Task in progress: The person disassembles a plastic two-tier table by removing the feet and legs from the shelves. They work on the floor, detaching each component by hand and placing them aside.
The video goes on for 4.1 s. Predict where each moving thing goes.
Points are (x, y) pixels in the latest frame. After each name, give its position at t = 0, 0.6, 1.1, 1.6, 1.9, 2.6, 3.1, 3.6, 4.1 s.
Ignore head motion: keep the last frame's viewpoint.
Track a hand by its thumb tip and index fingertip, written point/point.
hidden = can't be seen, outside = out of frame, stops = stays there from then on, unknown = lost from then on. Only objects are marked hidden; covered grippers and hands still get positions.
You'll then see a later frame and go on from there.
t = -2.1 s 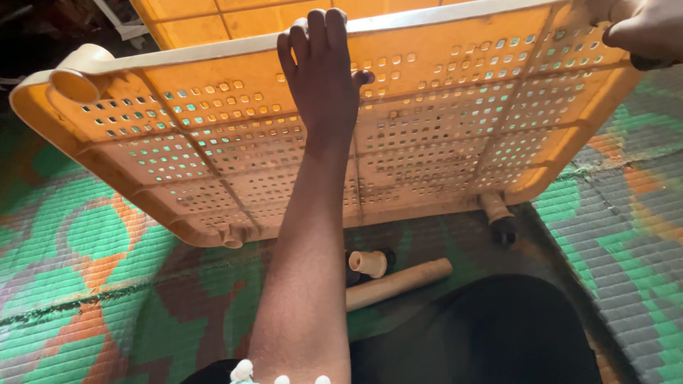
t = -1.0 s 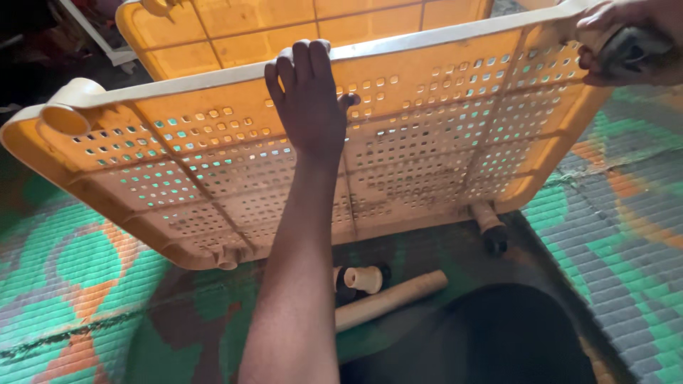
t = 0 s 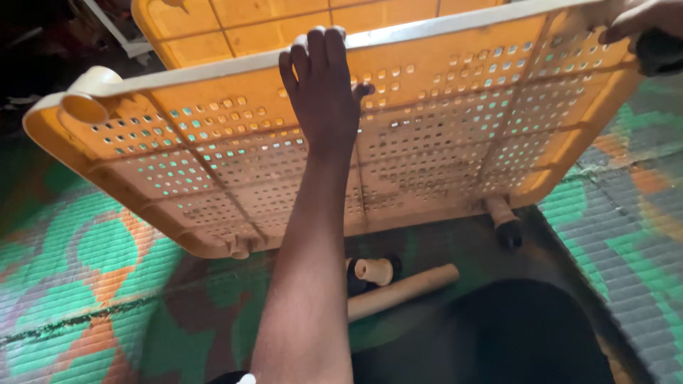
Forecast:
black caster wheel with beige plug: (651, 45) (630, 50) (610, 23) (645, 51) (644, 51) (634, 46) (606, 13) (648, 46) (610, 48)
right hand: (585, 33)/(593, 42) (583, 39)/(592, 52) (604, 46)/(578, 28) (603, 41)/(582, 32) (602, 45)/(586, 42) (597, 56)/(590, 55) (585, 54)/(594, 37) (574, 52)/(580, 54) (577, 68)/(577, 75)

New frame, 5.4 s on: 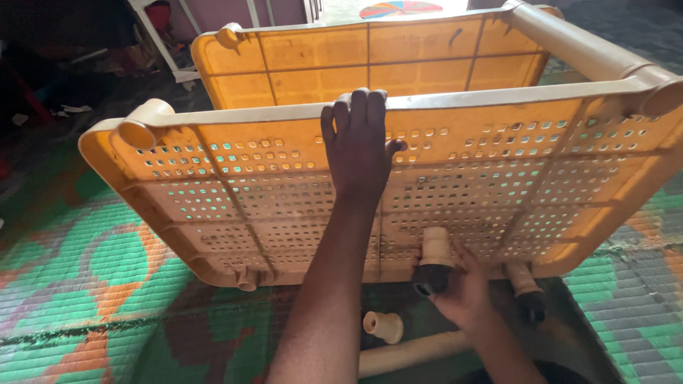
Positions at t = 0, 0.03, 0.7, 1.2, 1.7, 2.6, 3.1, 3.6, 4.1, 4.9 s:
black caster wheel with beige plug: (433, 263) (429, 265) (408, 286) (489, 308) stops
left hand: (402, 145)/(379, 93) (401, 145)/(379, 93) (404, 140)/(380, 88) (403, 140)/(379, 84) (401, 139)/(378, 81) (402, 133)/(374, 68) (402, 134)/(372, 67) (399, 137)/(371, 72) (399, 137)/(370, 71) (399, 142)/(370, 80)
right hand: (457, 240)/(425, 242) (454, 244)/(423, 244) (424, 278)/(419, 274) (495, 257)/(505, 253) (514, 275)/(530, 258) (520, 294)/(526, 286) (532, 307)/(528, 284) (511, 282)/(510, 259) (517, 295)/(530, 261) (509, 301)/(529, 265)

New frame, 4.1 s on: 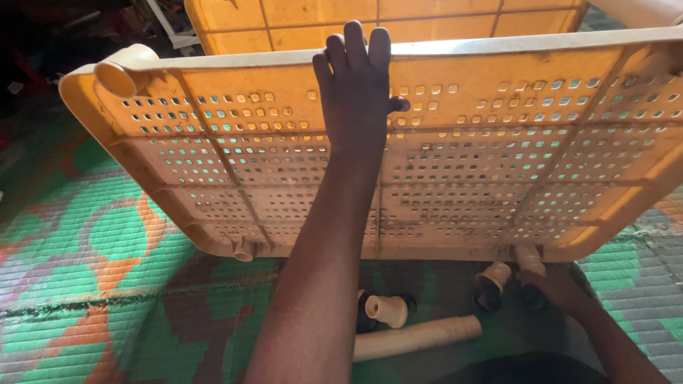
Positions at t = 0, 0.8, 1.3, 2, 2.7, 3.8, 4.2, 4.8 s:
black caster wheel with beige plug: (533, 277) (526, 270) (558, 294) (530, 263) (433, 276) (423, 276) stops
left hand: (403, 105)/(373, 28) (402, 110)/(373, 38) (404, 109)/(374, 37) (389, 107)/(368, 55) (394, 111)/(372, 60) (353, 156)/(332, 96) (318, 155)/(283, 87) (307, 116)/(272, 54)
right hand: (519, 276)/(534, 242) (510, 281)/(533, 246) (562, 269)/(549, 273) (539, 247)/(522, 254) (433, 277)/(436, 259) (424, 283)/(429, 257) (427, 280)/(428, 260) (427, 288)/(426, 268)

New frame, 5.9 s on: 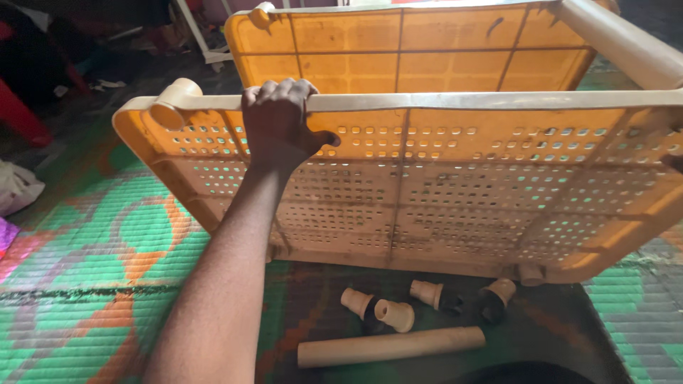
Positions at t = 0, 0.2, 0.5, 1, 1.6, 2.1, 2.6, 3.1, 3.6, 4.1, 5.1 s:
two-tier plastic table: (401, 162) (401, 164) (402, 163) (398, 162) (394, 148) (391, 153) (403, 162) (388, 164) (384, 163) (387, 166) (406, 181)
black caster wheel with beige plug: (396, 315) (396, 315) (396, 315) (396, 315) (396, 315) (396, 315) (396, 315) (396, 315) (421, 305) (429, 330) (429, 330)
black caster wheel with beige plug: (362, 306) (362, 306) (362, 306) (362, 306) (362, 306) (362, 306) (362, 306) (362, 306) (377, 290) (391, 333) (391, 333)
left hand: (341, 141)/(307, 102) (339, 139)/(307, 100) (338, 139)/(306, 98) (334, 147)/(299, 106) (335, 136)/(292, 107) (340, 173)/(343, 173) (362, 199)/(358, 186) (392, 259)/(376, 242) (427, 317)/(407, 299) (302, 246)/(327, 215) (317, 205)/(315, 193)
right hand: (576, 150)/(591, 107) (569, 150)/(582, 106) (576, 145)/(589, 98) (590, 136)/(609, 83) (604, 125)/(631, 69) (596, 154)/(615, 95) (555, 218)/(552, 143) (484, 194)/(474, 174) (484, 181)/(474, 163) (479, 179)/(471, 162) (429, 220)/(426, 215)

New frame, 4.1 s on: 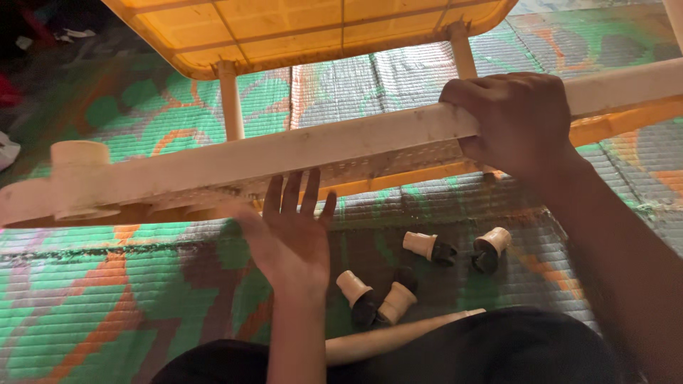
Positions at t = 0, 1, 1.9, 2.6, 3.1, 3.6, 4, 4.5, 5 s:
two-tier plastic table: (357, 117) (378, 135) (378, 122) (386, 132) (384, 141) (387, 141) (381, 143) (381, 138) (385, 151)
black caster wheel with beige plug: (490, 250) (490, 250) (490, 250) (490, 250) (490, 250) (490, 250) (494, 268) (496, 279) (498, 284)
left hand: (242, 212)/(284, 177) (269, 163)/(269, 149) (268, 167)/(267, 159) (327, 219)/(327, 209) (313, 230)/(317, 224) (315, 231)/(316, 230) (310, 234)/(310, 232) (309, 239)/(310, 240) (305, 214)/(305, 213)
right hand: (465, 131)/(455, 106) (403, 180)/(399, 174) (492, 205)/(503, 178) (534, 196)/(529, 181) (504, 219)/(505, 207) (493, 242)/(500, 215) (490, 247)/(493, 220) (524, 255)/(520, 255) (466, 261)/(482, 244)

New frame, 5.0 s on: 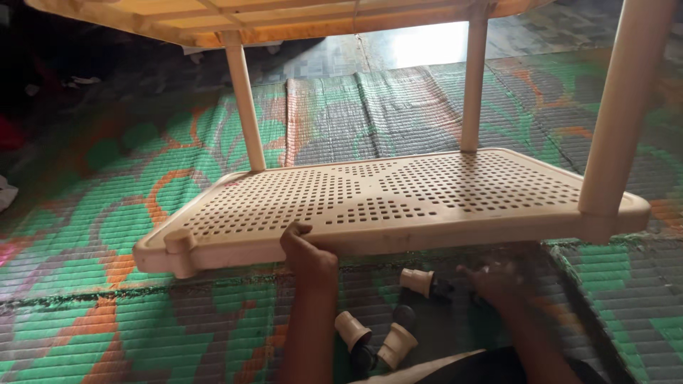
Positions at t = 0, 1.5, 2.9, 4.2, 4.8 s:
two-tier plastic table: (374, 171) (364, 147) (363, 127) (368, 129) (374, 128)
black caster wheel with beige plug: (482, 290) hidden (453, 288) stops
left hand: (302, 228)/(302, 228) (306, 252)/(307, 254) (337, 217)/(340, 223) (384, 272)/(393, 238) (410, 242)/(410, 215)
right hand: (459, 278)/(473, 262) (413, 271)/(391, 240) (423, 231)/(421, 227) (558, 191)/(571, 186) (562, 177)/(575, 175)

